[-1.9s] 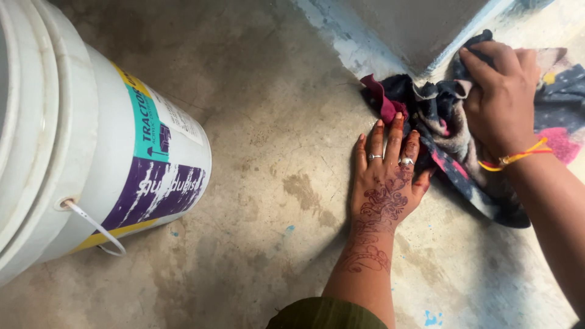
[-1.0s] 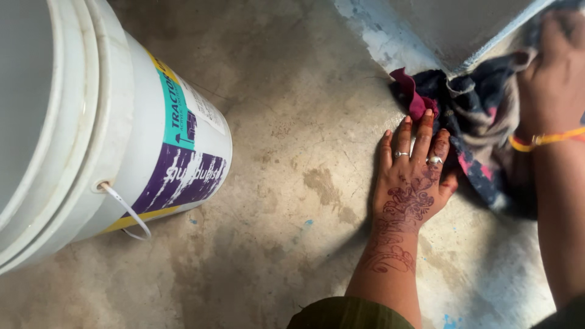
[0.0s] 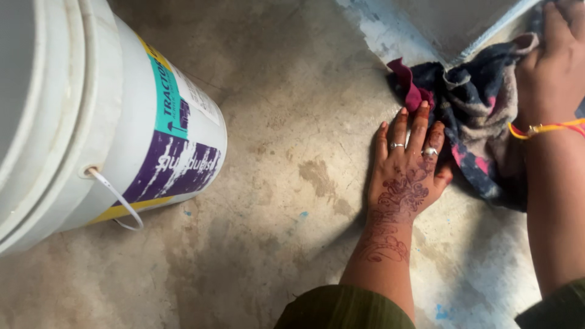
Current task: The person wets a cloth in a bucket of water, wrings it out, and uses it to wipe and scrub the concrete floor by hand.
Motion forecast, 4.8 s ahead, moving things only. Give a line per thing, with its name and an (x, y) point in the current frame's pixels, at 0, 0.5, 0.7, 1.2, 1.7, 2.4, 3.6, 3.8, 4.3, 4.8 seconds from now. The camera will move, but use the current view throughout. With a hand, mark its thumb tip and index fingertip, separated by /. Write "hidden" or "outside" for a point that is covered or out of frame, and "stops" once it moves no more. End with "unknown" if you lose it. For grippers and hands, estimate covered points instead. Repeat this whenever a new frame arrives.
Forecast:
navy cloth with pink and beige pattern: (489, 114) (493, 117) (493, 125) (494, 127) (492, 118) (488, 124) (513, 101) (519, 97) (516, 97) (515, 101)
left hand: (448, 169)/(437, 119) (450, 166)/(440, 119) (451, 167)/(441, 117) (452, 171)/(441, 120) (451, 169)/(439, 120) (449, 168)/(437, 120) (453, 161)/(437, 117) stops
right hand: (543, 55)/(541, 22) (554, 52)/(538, 19) (548, 59)/(522, 40) (535, 75)/(517, 54) (542, 55)/(548, 23) (540, 59)/(536, 31) outside outside outside outside

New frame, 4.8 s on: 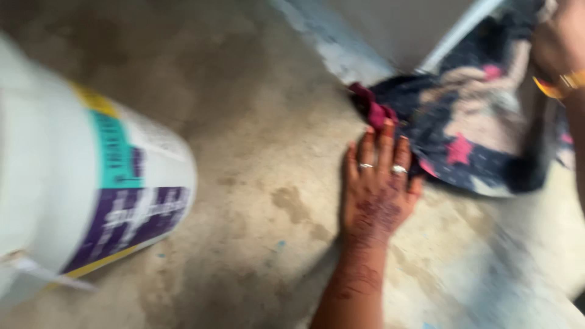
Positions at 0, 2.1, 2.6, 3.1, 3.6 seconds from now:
navy cloth with pink and beige pattern: (480, 110) (551, 158) (443, 219) (426, 231) (421, 162)
left hand: (423, 177)/(403, 133) (428, 188)/(398, 129) (387, 196)/(390, 160) (405, 228)/(384, 183) (404, 148)/(400, 113)
right hand: (544, 30)/(547, 13) outside (399, 179)/(399, 143) (443, 201)/(464, 175) (435, 143)/(450, 107)

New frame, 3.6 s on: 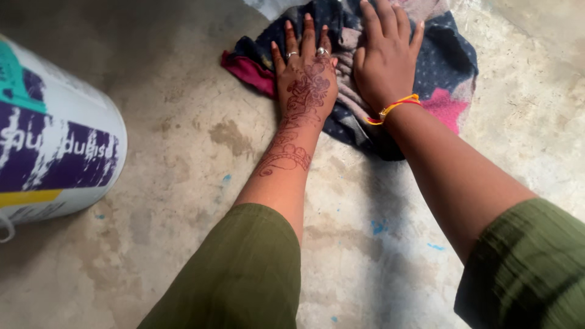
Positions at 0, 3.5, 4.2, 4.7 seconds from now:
navy cloth with pink and beige pattern: (356, 69) (346, 77) (322, 135) (319, 69)
left hand: (337, 58)/(324, 24) (325, 66)/(306, 39) (296, 118)/(274, 86) (298, 42)/(277, 20)
right hand: (364, 46)/(366, 4) (361, 51)/(362, 34) (313, 131)/(313, 94) (316, 57)/(322, 28)

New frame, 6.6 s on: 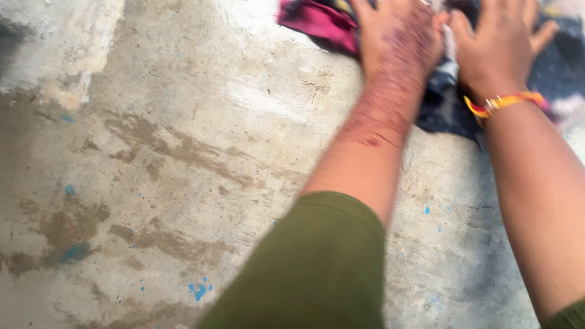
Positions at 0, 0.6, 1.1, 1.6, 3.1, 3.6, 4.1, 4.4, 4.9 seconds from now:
navy cloth with pink and beige pattern: (443, 46) (526, 168) (563, 61) (562, 43) (142, 178) (288, 174) (255, 205) (245, 196) (218, 207)
left hand: (456, 24)/(428, 3) (531, 162)/(521, 111) (565, 63)/(566, 8) (565, 27)/outside (122, 175)/(71, 137) (274, 171)/(237, 125) (247, 208)/(204, 166) (233, 195)/(192, 158) (204, 206)/(158, 173)
right hand: (455, 19)/outside (532, 165)/(583, 131) (577, 66)/outside (578, 37)/outside (143, 187)/(145, 132) (293, 175)/(310, 128) (257, 208)/(261, 161) (246, 196)/(253, 150) (219, 206)/(221, 164)

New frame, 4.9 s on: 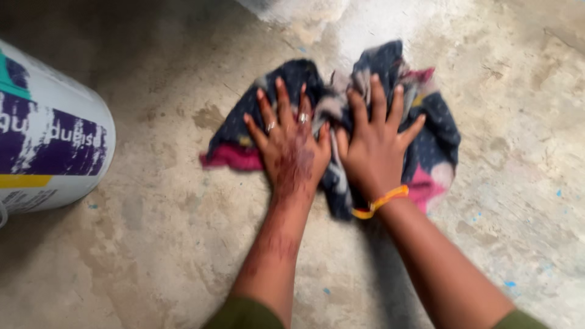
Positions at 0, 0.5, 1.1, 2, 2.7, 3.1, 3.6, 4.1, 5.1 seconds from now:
navy cloth with pink and beige pattern: (336, 130) (325, 154) (312, 80) (327, 86) (329, 150) (326, 86) (333, 147) (329, 79) (331, 114)
left hand: (325, 125)/(302, 87) (315, 155)/(288, 118) (301, 68)/(276, 32) (316, 73)/(287, 37) (317, 153)/(291, 109) (315, 82)/(290, 45) (324, 149)/(297, 108) (320, 77)/(294, 36) (296, 88)/(268, 65)
right hand: (337, 129)/(353, 95) (324, 158)/(338, 117) (315, 73)/(328, 36) (327, 81)/(334, 42) (331, 159)/(340, 117) (328, 89)/(334, 52) (336, 154)/(346, 114) (333, 85)/(339, 45) (338, 98)/(336, 50)

